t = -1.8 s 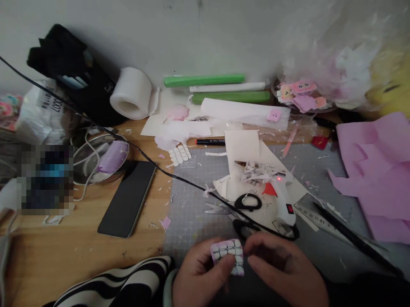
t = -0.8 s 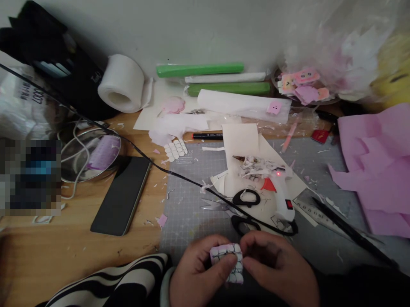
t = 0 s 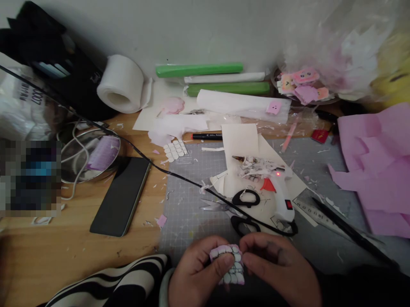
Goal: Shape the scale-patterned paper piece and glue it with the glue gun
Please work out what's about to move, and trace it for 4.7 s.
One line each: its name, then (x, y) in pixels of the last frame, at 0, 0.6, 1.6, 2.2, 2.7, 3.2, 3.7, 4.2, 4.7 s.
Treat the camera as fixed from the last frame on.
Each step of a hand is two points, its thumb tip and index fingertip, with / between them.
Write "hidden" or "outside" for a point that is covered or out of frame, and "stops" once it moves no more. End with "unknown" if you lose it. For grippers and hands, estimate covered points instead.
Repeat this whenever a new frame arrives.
scale-patterned pink and white paper piece: (228, 263) (227, 267) (227, 264) (224, 258) stops
left hand: (236, 253)/(235, 264) (235, 257)/(229, 268) (233, 257)/(230, 268) (232, 248)/(228, 258) (231, 251)/(230, 261) (232, 257)/(230, 262) (229, 251)/(228, 252) (228, 254)/(227, 257) (229, 255)/(229, 258)

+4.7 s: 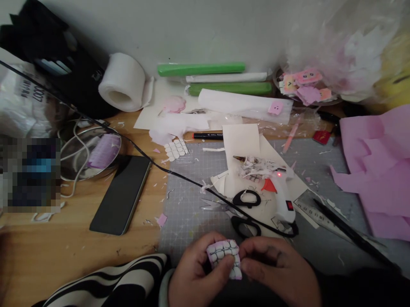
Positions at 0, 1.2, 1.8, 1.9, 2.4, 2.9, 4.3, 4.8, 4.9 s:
scale-patterned pink and white paper piece: (225, 258) (223, 254) (224, 254) (224, 254) (223, 252) (222, 250) (223, 255) (221, 251) (220, 251)
left hand: (229, 255)/(229, 259) (229, 257)/(228, 254) (230, 256)/(228, 252) (230, 256)/(228, 252) (234, 257)/(228, 250) (232, 253)/(226, 248) (230, 251)/(225, 251) stops
right hand: (238, 263)/(238, 267) (240, 252)/(241, 258) (240, 263)/(238, 267) (242, 267)/(239, 268) (241, 264)/(237, 267) (241, 260)/(238, 262) (246, 266)/(245, 266) (239, 258)/(236, 261) (239, 259)/(236, 262)

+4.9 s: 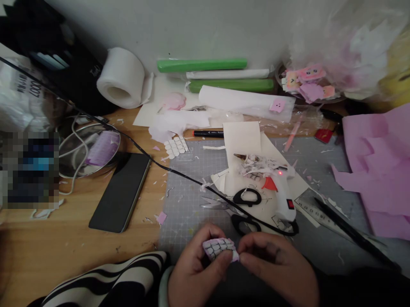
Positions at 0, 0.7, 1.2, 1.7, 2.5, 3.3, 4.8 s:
scale-patterned pink and white paper piece: (220, 249) (221, 249) (221, 251) (219, 248) (220, 250) (221, 249) (228, 270)
left hand: (234, 250)/(226, 250) (232, 249)/(225, 252) (231, 251)/(228, 255) (233, 249)/(224, 250) (230, 251)/(224, 253) (231, 243)/(230, 249) (238, 258)/(235, 271)

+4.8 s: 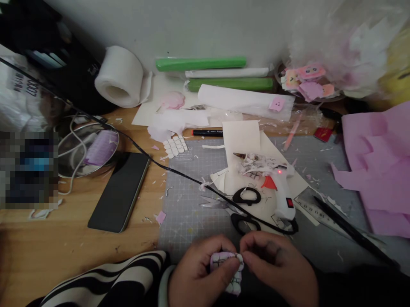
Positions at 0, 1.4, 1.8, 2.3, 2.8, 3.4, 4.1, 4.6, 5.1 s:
right hand: (240, 256)/(240, 262) (238, 261)/(236, 264) (242, 264)/(239, 266) (243, 264)/(240, 266) (243, 265)/(241, 265) (243, 264)/(239, 267) (240, 262)/(236, 262) (240, 265)/(238, 267) (240, 265)/(239, 267)

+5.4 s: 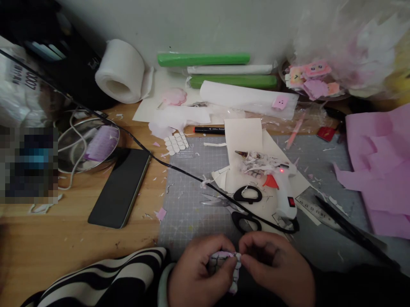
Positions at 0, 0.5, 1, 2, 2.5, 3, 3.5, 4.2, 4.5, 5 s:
scale-patterned pink and white paper piece: (226, 269) (223, 264) (224, 264) (225, 267) (227, 268) (229, 271) (230, 271) (242, 262) (247, 265) (247, 263)
left hand: (232, 258)/(234, 271) (230, 252)/(230, 262) (230, 252)/(230, 264) (230, 256)/(231, 268) (232, 257)/(233, 269) (232, 257)/(235, 264) (231, 249)/(233, 263) (230, 245)/(231, 254) stops
right hand: (242, 259)/(242, 263) (239, 253)/(238, 258) (239, 257)/(239, 261) (238, 251)/(238, 258) (242, 255)/(245, 259) (244, 256)/(248, 258) (239, 250)/(243, 257) (241, 252)/(242, 258) (246, 248)/(247, 255) (247, 249)/(248, 256)

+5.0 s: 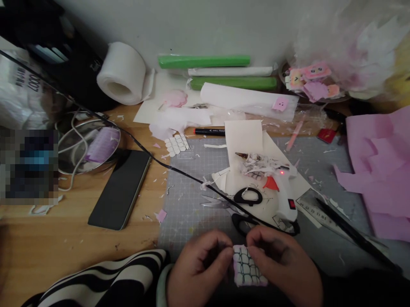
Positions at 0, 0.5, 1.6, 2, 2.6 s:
scale-patterned pink and white paper piece: (247, 266) (245, 265) (251, 250) (254, 254) (252, 257)
left hand: (230, 248)/(231, 260) (230, 246)/(229, 259) (236, 262)/(238, 268) (234, 255)/(237, 270) (232, 252)/(237, 262)
right hand: (247, 252)/(248, 258) (240, 252)/(242, 258) (243, 248)/(242, 243) (245, 253)/(243, 241) (241, 256)/(242, 249)

